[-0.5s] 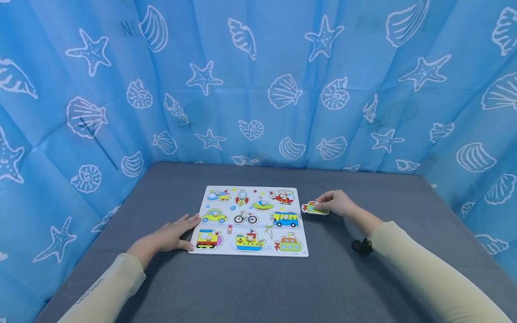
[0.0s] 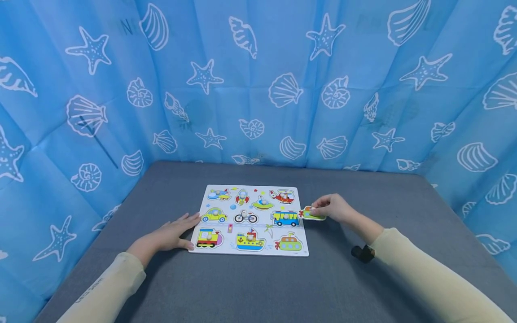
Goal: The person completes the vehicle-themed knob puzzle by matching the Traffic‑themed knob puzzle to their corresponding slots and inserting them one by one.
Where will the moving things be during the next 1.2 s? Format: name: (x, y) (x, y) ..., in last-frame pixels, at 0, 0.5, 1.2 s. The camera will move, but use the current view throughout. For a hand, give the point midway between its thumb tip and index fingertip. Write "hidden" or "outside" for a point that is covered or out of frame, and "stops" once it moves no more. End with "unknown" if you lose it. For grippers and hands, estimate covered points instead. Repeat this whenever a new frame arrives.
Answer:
yellow-green submarine puzzle piece: (313, 214) (306, 226) (292, 243)
right hand: (316, 211) (309, 223) (296, 239)

